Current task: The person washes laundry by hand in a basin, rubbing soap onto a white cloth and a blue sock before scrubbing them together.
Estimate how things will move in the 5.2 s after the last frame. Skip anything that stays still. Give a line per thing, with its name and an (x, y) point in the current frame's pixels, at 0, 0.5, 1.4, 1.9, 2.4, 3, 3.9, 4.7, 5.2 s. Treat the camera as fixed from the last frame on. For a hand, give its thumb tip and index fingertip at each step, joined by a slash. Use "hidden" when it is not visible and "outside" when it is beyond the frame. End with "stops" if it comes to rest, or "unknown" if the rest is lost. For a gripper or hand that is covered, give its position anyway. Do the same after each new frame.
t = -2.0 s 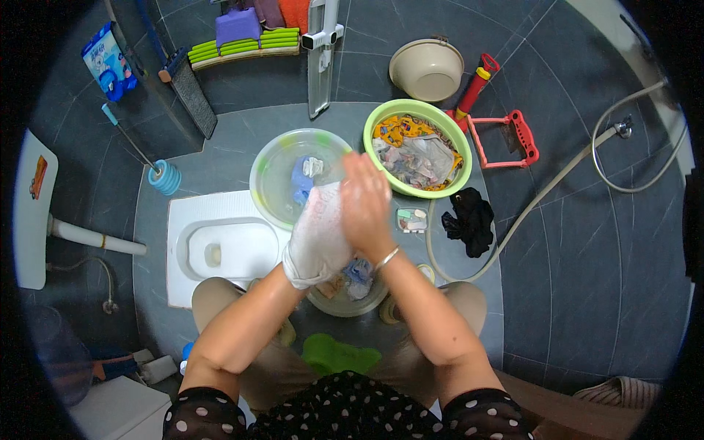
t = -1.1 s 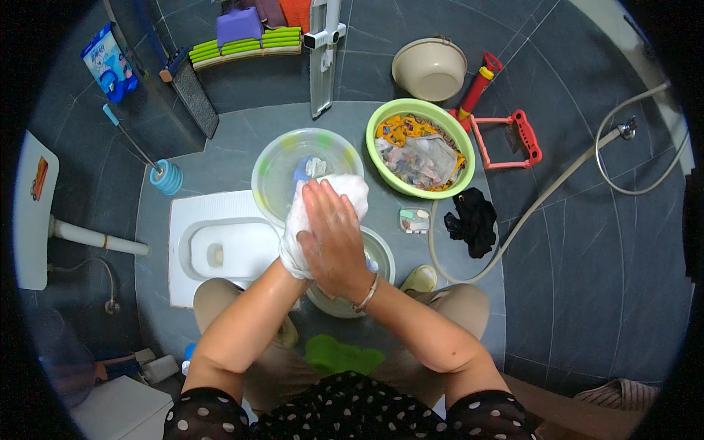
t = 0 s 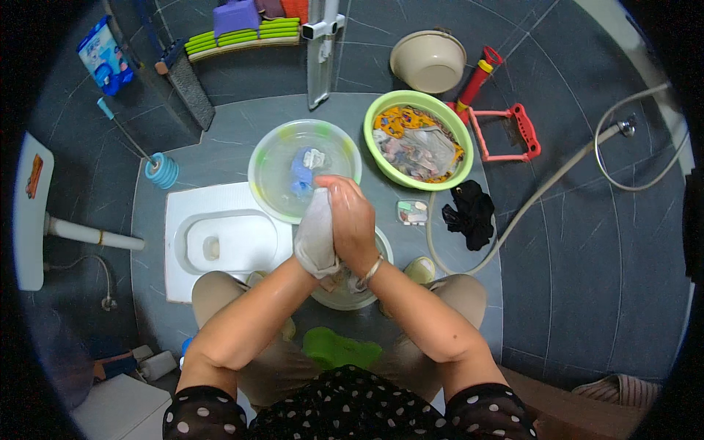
white sock: (316, 231) (310, 219) (308, 236) (292, 220) (308, 230) (312, 246) (314, 233) (340, 219) (320, 218)
left hand: (328, 196)/(326, 187) (328, 181)/(344, 173) (329, 196)/(345, 187) (311, 191)/(325, 181) (324, 197)/(335, 188) (326, 218)/(336, 208) (330, 225)/(327, 221) (364, 220)/(378, 196) (343, 205)/(351, 202)
right hand: (340, 187)/(324, 184) (337, 190)/(326, 174) (317, 197)/(304, 188) (290, 238)/(272, 213) (318, 196)/(307, 180) (311, 205)/(304, 194) (344, 251)/(334, 251) (393, 173)/(383, 179) (334, 200)/(338, 204)

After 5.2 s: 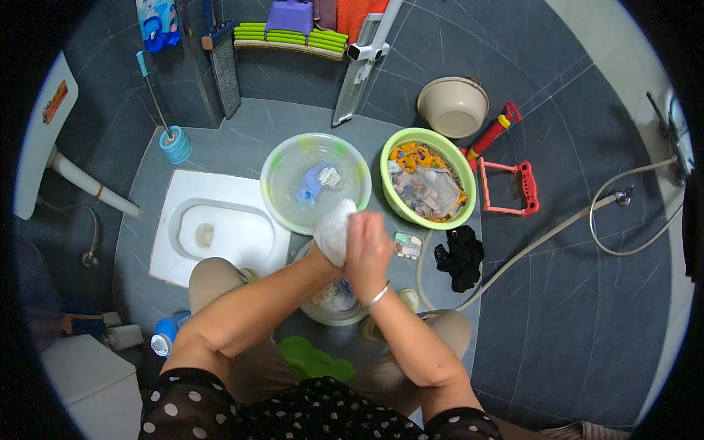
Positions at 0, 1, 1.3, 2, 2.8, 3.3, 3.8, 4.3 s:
white sock: (334, 231) (344, 238) (333, 234) (337, 232) (358, 227) (353, 232) (337, 235) (346, 239)
left hand: (357, 223)/(364, 222) (387, 246)/(392, 229) (362, 236)/(369, 230) (364, 224)/(377, 212) (367, 224)/(389, 211) (344, 192)/(362, 205) (333, 212)/(346, 218) (353, 234)/(350, 234)
right hand: (353, 217)/(354, 221) (376, 204)/(379, 198) (352, 223)/(355, 213) (365, 196)/(362, 195) (404, 193)/(396, 192) (365, 213)/(361, 213) (325, 235)/(331, 229) (325, 242)/(327, 232)

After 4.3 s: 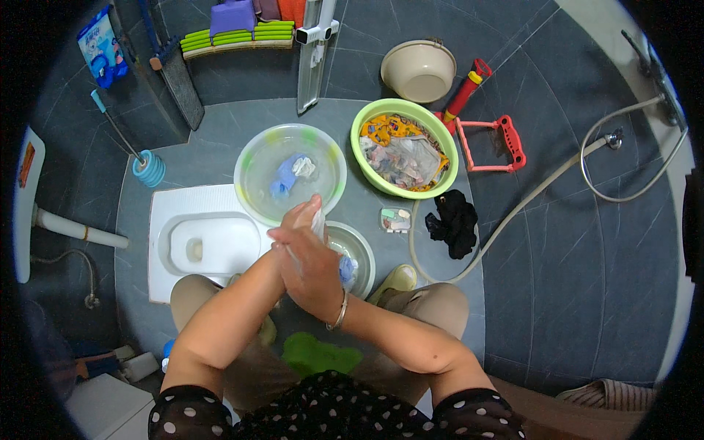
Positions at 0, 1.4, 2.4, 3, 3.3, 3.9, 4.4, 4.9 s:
white sock: (317, 228) (338, 237) (324, 229) (315, 234) (313, 236) (334, 221) (343, 217) (342, 212)
left hand: (327, 221)/(325, 220) (338, 220)/(348, 218) (322, 205)/(335, 208) (312, 203)/(327, 212) (320, 204)/(330, 213) (313, 192)/(343, 198) (339, 219)/(334, 202) (314, 200)/(320, 188)
right hand: (287, 238)/(288, 227) (359, 181)/(356, 180) (332, 199)/(336, 191) (318, 213)/(318, 204) (314, 220)/(318, 210) (350, 187)/(345, 194) (352, 204)/(348, 185) (353, 224)/(353, 197)

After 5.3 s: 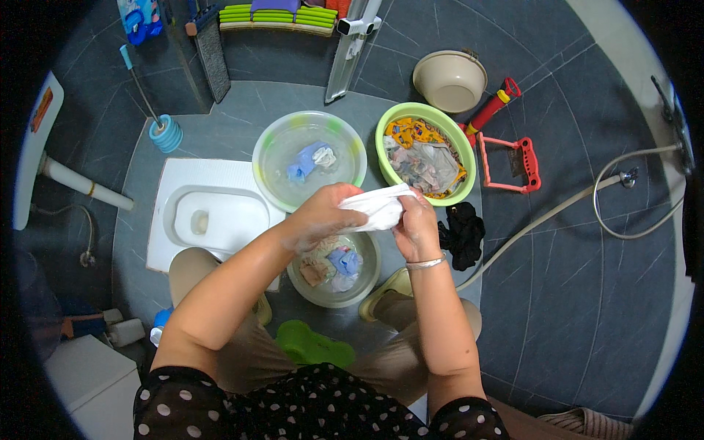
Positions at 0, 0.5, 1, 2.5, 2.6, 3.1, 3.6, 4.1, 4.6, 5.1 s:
white sock: (376, 208) (365, 212) (336, 213) hidden (346, 232) (324, 206) (331, 213) (349, 216) (349, 204) (337, 218)
left hand: (364, 212)/(371, 204) (346, 189)/(356, 187) (334, 175)/(345, 188) (340, 188)/(347, 200) (354, 202)/(360, 205) (325, 175)/(330, 187) (326, 177)/(337, 191) (353, 203)/(362, 204) (352, 193)/(362, 200) (340, 187)/(354, 198)
right hand: (400, 194)/(392, 184) (373, 201)/(365, 193) (331, 212)/(337, 204) (337, 194)/(340, 187) (363, 184)/(363, 181) (319, 224)/(321, 211) (334, 220)/(337, 201) (363, 188)/(363, 176) (360, 195)/(361, 176) (353, 199)/(349, 190)

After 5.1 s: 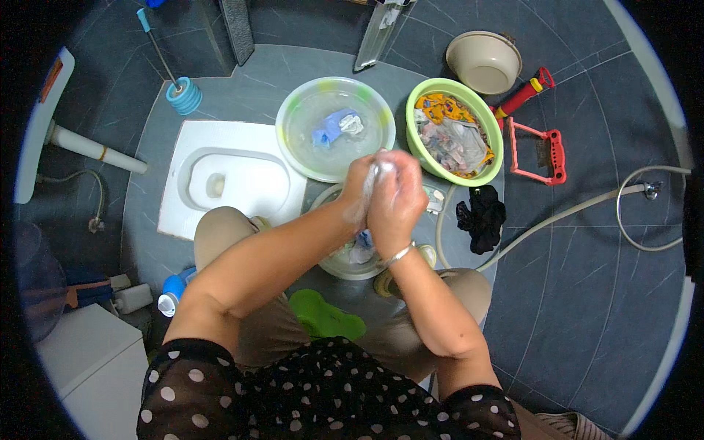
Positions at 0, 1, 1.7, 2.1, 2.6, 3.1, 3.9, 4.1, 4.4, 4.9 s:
white sock: (371, 187) (361, 181) hidden hidden hidden (379, 175) (386, 178) (386, 169) (386, 177) (391, 181)
left hand: (374, 154)/(389, 168) (358, 151)/(371, 162) (373, 156)/(386, 164) (359, 152)/(377, 158) (361, 142)/(373, 148) (371, 159)/(382, 164) (387, 168)/(399, 167) (379, 165)/(398, 169) (388, 168)/(399, 179) (400, 174)/(405, 188)
right hand: (391, 168)/(387, 158) (370, 187)/(368, 178) (363, 165)/(373, 150) (367, 182)/(369, 169) (385, 172)/(384, 164) (394, 170)/(391, 164) (404, 158)/(395, 150) (394, 164)/(398, 149) (398, 167)/(383, 166) (406, 165)/(381, 172)

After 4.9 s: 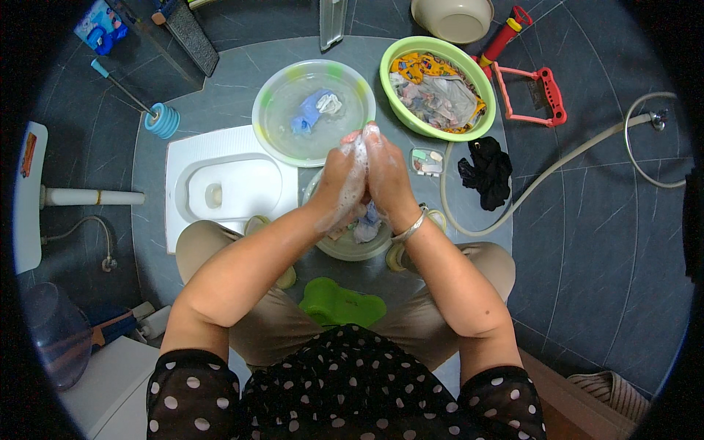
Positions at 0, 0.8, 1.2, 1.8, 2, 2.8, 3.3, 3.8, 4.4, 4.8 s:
white sock: (361, 152) (318, 134) (318, 134) (318, 134) (318, 134) (318, 134) (318, 134) (318, 134) hidden hidden
light blue sock: (371, 217) (361, 209) (356, 212) (380, 171) (375, 180) (369, 170) (366, 164) (339, 152) (318, 141) (324, 133)
left hand: (368, 143)/(380, 156) (282, 84)/(279, 93) (314, 116)/(314, 114) (370, 164)/(372, 160) (362, 161)/(362, 152) (377, 178)/(385, 166) (354, 185)/(358, 174) (342, 151)/(355, 150) (330, 113)/(338, 105) (360, 118)/(362, 109)
right hand: (370, 131)/(349, 145) (370, 202)/(370, 197) (368, 206)/(366, 197) (387, 160)/(389, 162) (392, 177)/(396, 166) (374, 154)/(373, 154) (375, 160)/(374, 146) (329, 183)/(335, 175) (305, 204)/(308, 195) (288, 221)/(292, 210)

